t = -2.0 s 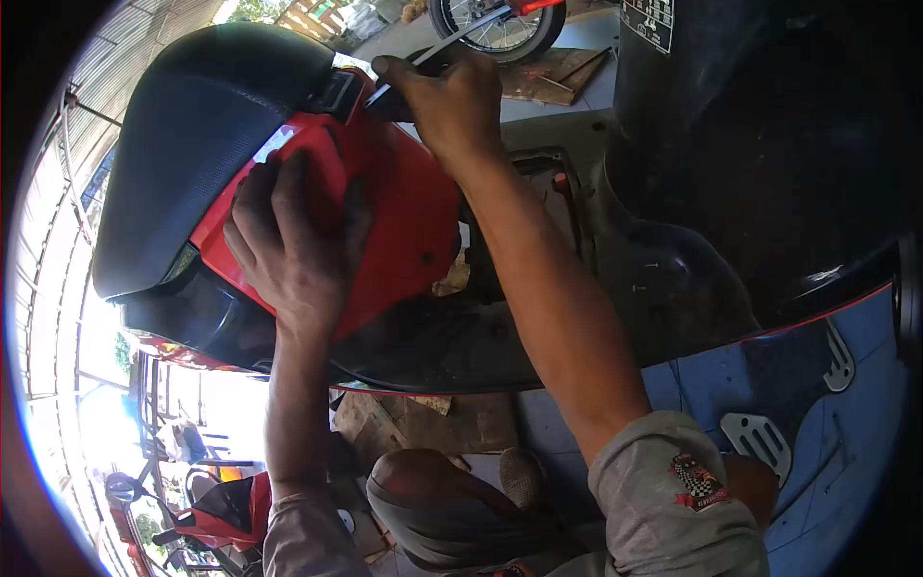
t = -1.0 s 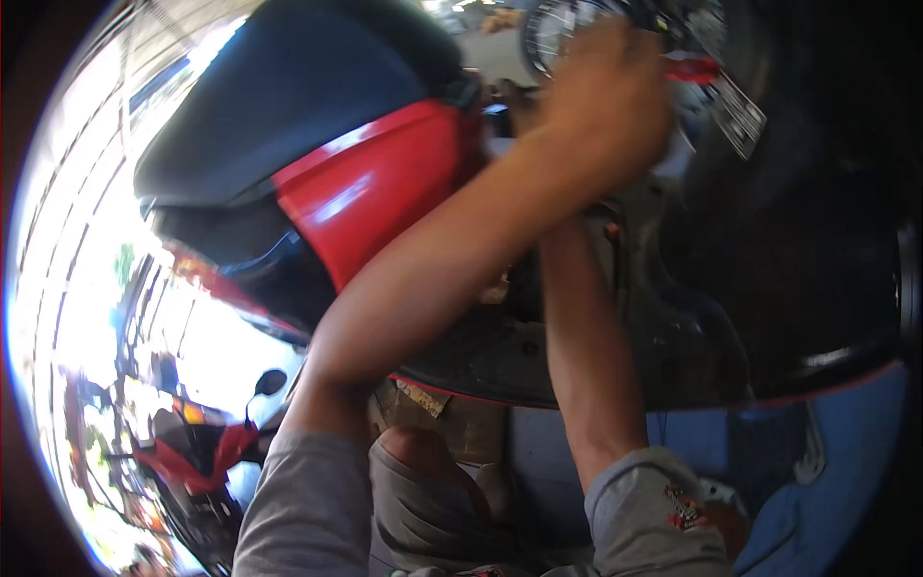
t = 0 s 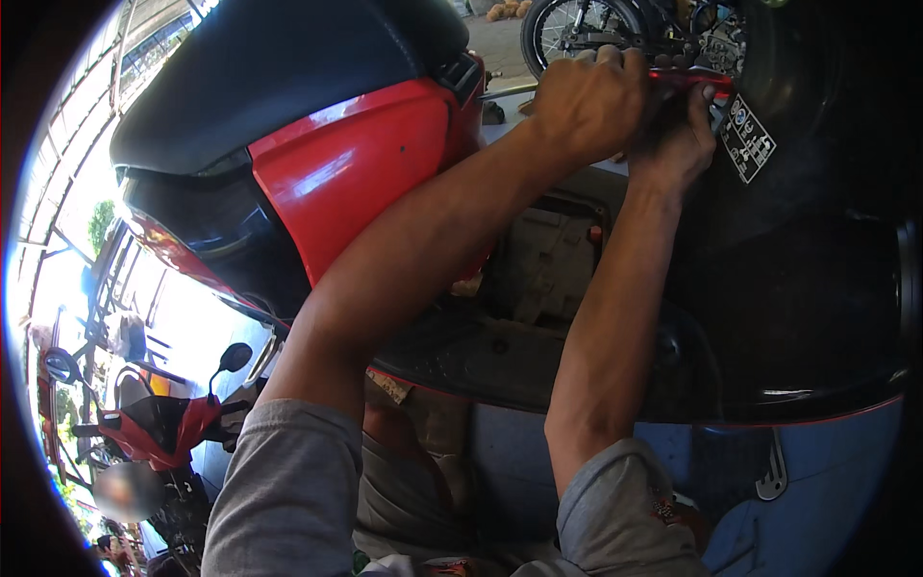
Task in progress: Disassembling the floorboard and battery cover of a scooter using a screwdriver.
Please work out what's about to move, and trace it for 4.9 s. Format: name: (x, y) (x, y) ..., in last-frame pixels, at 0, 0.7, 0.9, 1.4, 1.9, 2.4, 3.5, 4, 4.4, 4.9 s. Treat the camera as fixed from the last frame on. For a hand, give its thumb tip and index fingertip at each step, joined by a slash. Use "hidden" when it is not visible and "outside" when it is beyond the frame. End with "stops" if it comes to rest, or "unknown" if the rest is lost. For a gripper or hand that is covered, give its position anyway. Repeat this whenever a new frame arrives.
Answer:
red-handled screwdriver: (663, 76) (697, 86) (665, 83) (655, 78) (625, 78) (621, 80) (613, 232) (688, 365) (671, 348) (668, 357)
left hand: (647, 91)/(622, 71) (654, 109)/(645, 73) (547, 203)/(510, 128) (361, 264)/(207, 289) (337, 249)/(203, 284) unknown
right hand: (709, 87)/(684, 58) (687, 82)/(664, 55) (691, 89)/(674, 65) (704, 57)/(695, 53) (685, 51)/(678, 60) (685, 55)/(681, 66) outside (656, 374)/(689, 332) (657, 366)/(689, 325) (654, 372)/(686, 333)

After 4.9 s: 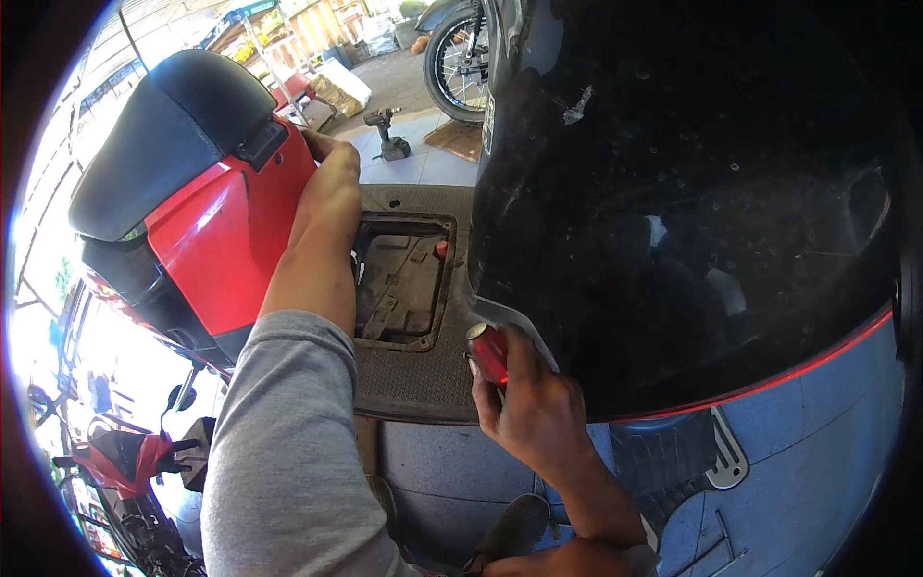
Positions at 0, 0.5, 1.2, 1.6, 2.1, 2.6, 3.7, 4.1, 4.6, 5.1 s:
red-handled screwdriver: (489, 356) (505, 358) (641, 456) (511, 380) (435, 349) (419, 320) (394, 328) (387, 318) (385, 307) (422, 301)
small metal screw: hidden hidden hidden (363, 319) (340, 309) (319, 307) hidden hidden hidden hidden
left hand: (371, 136)/(369, 128) (381, 162)/(379, 155) (464, 334)/(467, 322) (346, 310)/(366, 311) (328, 311)/(344, 298) (322, 312)/(333, 298) (372, 322)/(366, 306) (358, 296)/(370, 287) (355, 290)/(374, 284) (376, 301)/(383, 301)
right hand: (477, 373)/(505, 329) (474, 360)/(514, 292) (712, 505)/(760, 467) (549, 404)/(624, 386) (476, 376)/(527, 346) (450, 335)/(479, 302) (423, 353)/(444, 302) (414, 335)/(437, 300) (415, 300)/(441, 289) (456, 302)/(477, 267)

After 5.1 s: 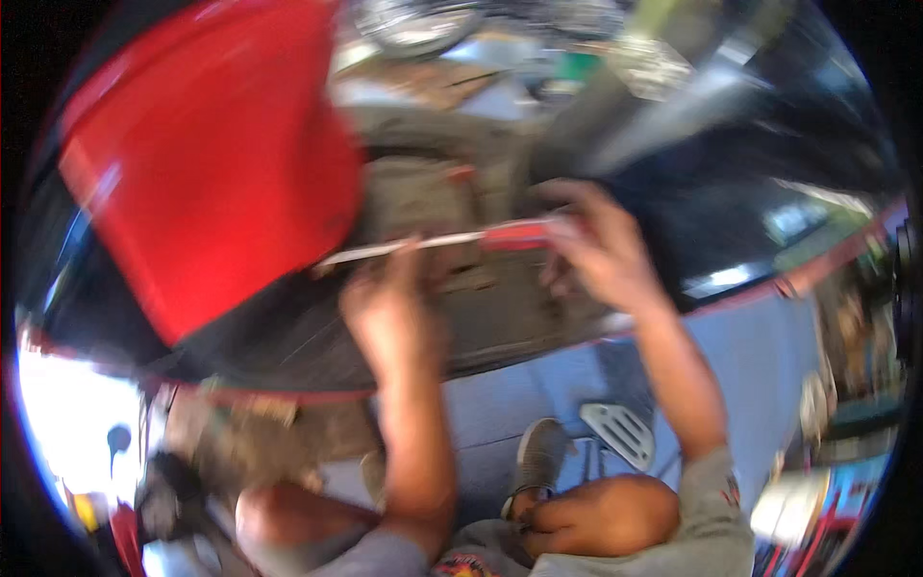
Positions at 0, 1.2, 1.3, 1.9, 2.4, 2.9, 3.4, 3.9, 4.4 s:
red-handled screwdriver: (487, 237) (475, 247) (477, 247) (479, 253) (740, 315) (720, 323) (709, 315) (692, 307) (543, 106)
small metal screw: hidden hidden hidden hidden hidden (539, 260) (531, 269) (507, 270) hidden
left hand: (412, 245)/(417, 244) (398, 247)/(392, 232) (396, 247)/(390, 232) (374, 252)/(358, 233) (550, 294)/(545, 283) (531, 268)/(528, 262) (519, 275)/(526, 260) (492, 269)/(501, 259) (374, 148)/(390, 134)
right hand: (550, 233)/(547, 198) (553, 221)/(544, 204) (551, 228)/(543, 207) (541, 234)/(546, 211) (802, 364)/(795, 324) (798, 360)/(813, 330) (789, 331)/(789, 302) (762, 326)/(792, 301) (597, 89)/(625, 55)

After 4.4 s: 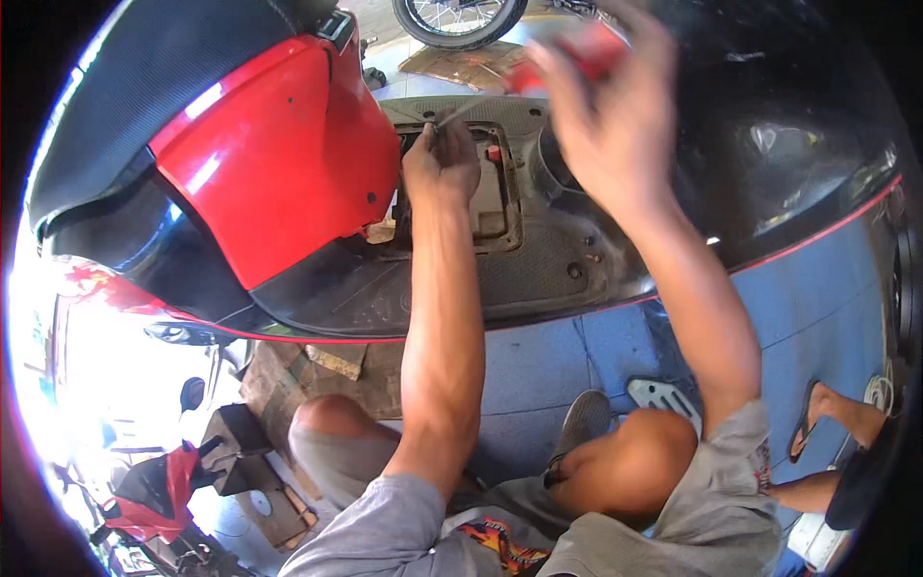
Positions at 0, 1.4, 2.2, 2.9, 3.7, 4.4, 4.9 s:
red-handled screwdriver: (519, 78) (443, 95) (413, 84) (473, 98) (483, 100) (511, 101) (592, 66)
left hand: (427, 128)/(439, 115) (371, 119)/(378, 113) (348, 105)/(356, 99) (390, 123)/(395, 114) (420, 108)/(424, 105) (461, 105)/(460, 111) (449, 92)/(435, 119)
right hand: (556, 54)/(587, 20) (488, 55)/(500, 69) (470, 38)/(489, 48) (493, 60)/(513, 79) (504, 84)/(542, 83) (540, 73)/(558, 87) (606, 57)/(615, 68)

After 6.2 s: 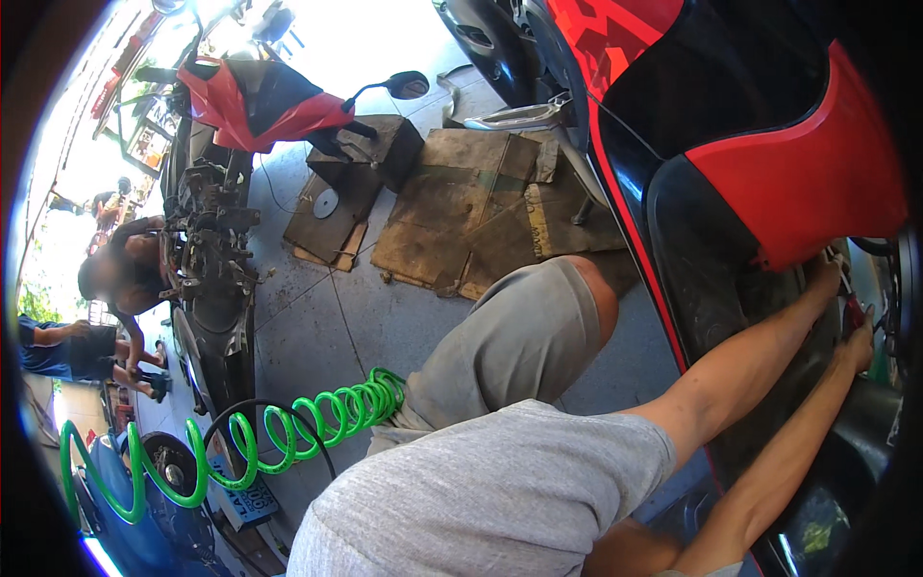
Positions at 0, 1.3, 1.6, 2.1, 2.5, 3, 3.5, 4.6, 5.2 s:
red-handled screwdriver: (851, 303) hidden outside hidden hidden hidden outside (735, 464) (733, 456)
black ribbed battery cover: hidden (690, 544) (690, 544) (690, 544) (680, 545) outside (836, 439) (808, 352) (806, 348)
left hand: (802, 233)/(783, 217) (863, 334)/(849, 327) (862, 405)/(852, 389) (821, 362)/(837, 350) (778, 385)/(796, 364) (675, 548)/(746, 529) (745, 389)/(764, 375) (745, 277)/(735, 257) (747, 284)/(753, 252)

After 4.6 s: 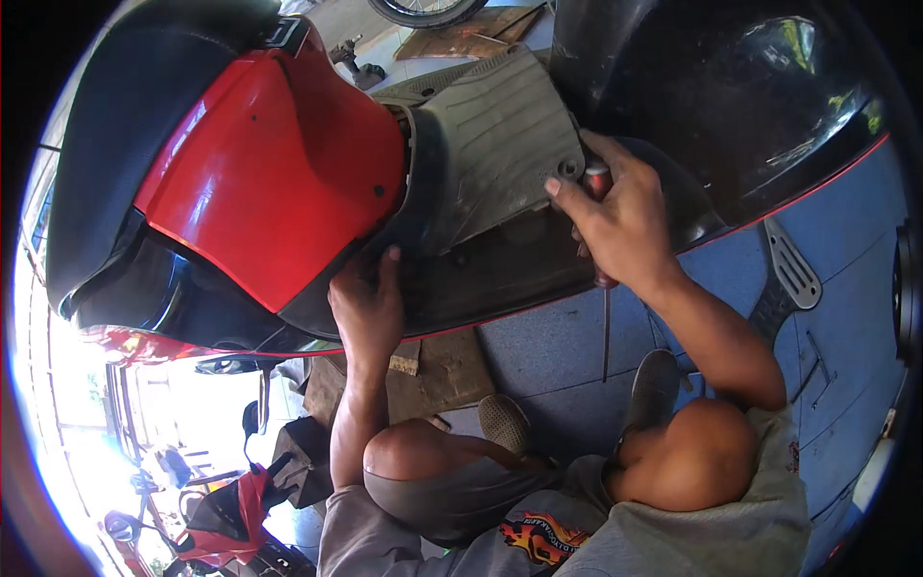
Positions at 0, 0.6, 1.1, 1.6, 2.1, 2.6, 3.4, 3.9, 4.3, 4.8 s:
red-handled screwdriver: (601, 267) (602, 258) (581, 258) (592, 248) (624, 254) (619, 246) (622, 241) (635, 239) (629, 234) (630, 224)
black ribbed battery cover: (483, 151) (489, 145) (472, 131) (490, 126) (499, 163) (497, 166) (484, 163) (500, 163) (489, 163) (496, 175)
left hand: (392, 245)/(382, 245) (404, 236)/(375, 228) (401, 228)/(380, 224) (480, 144)/(456, 122) (501, 109)/(459, 124) (492, 87)/(469, 82) (428, 99)/(410, 93) (432, 107)/(428, 106) (459, 101)/(442, 107) (514, 114)/(459, 98)
right hand: (554, 177)/(565, 136) (558, 163)/(565, 147) (547, 160)/(547, 150) (549, 158)/(546, 163) (544, 193)/(561, 197) (547, 186)/(551, 156) (548, 181)/(540, 157) (547, 188)/(546, 171) (538, 185)/(538, 162) (546, 186)/(545, 156)

